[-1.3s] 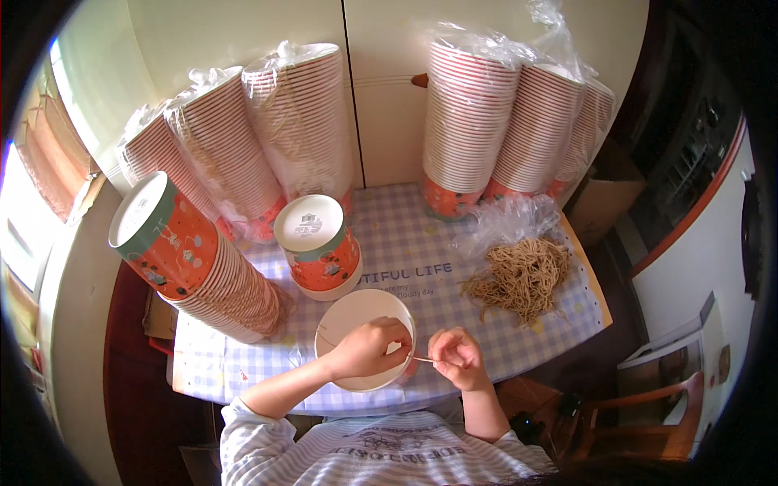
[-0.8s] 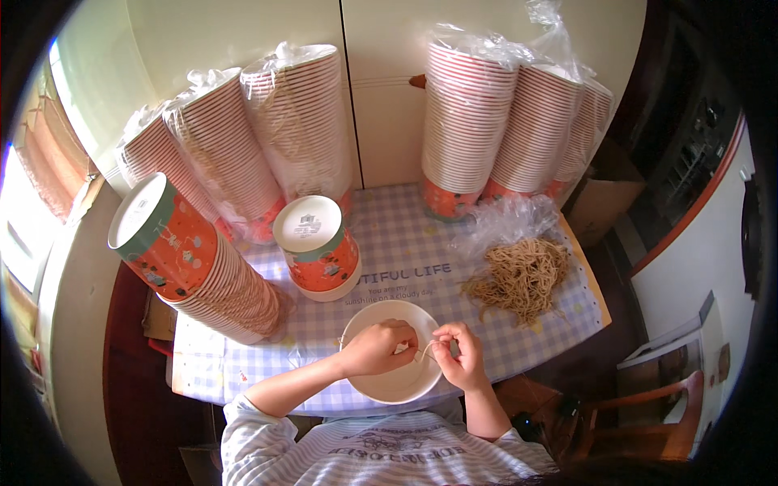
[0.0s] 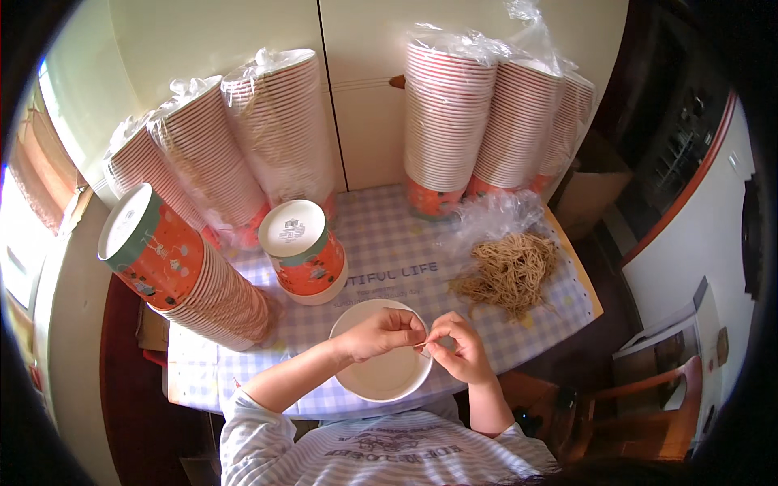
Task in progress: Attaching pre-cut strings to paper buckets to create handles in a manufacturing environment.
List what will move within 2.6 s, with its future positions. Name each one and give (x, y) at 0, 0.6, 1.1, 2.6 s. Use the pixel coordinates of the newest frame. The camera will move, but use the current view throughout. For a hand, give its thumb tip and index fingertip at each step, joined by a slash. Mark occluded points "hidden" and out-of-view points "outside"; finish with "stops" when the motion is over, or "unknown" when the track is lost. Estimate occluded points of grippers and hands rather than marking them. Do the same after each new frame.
left hand: (421, 337)/(424, 341) (428, 343)/(431, 342) (427, 341)/(427, 341) (405, 308)/(407, 301)

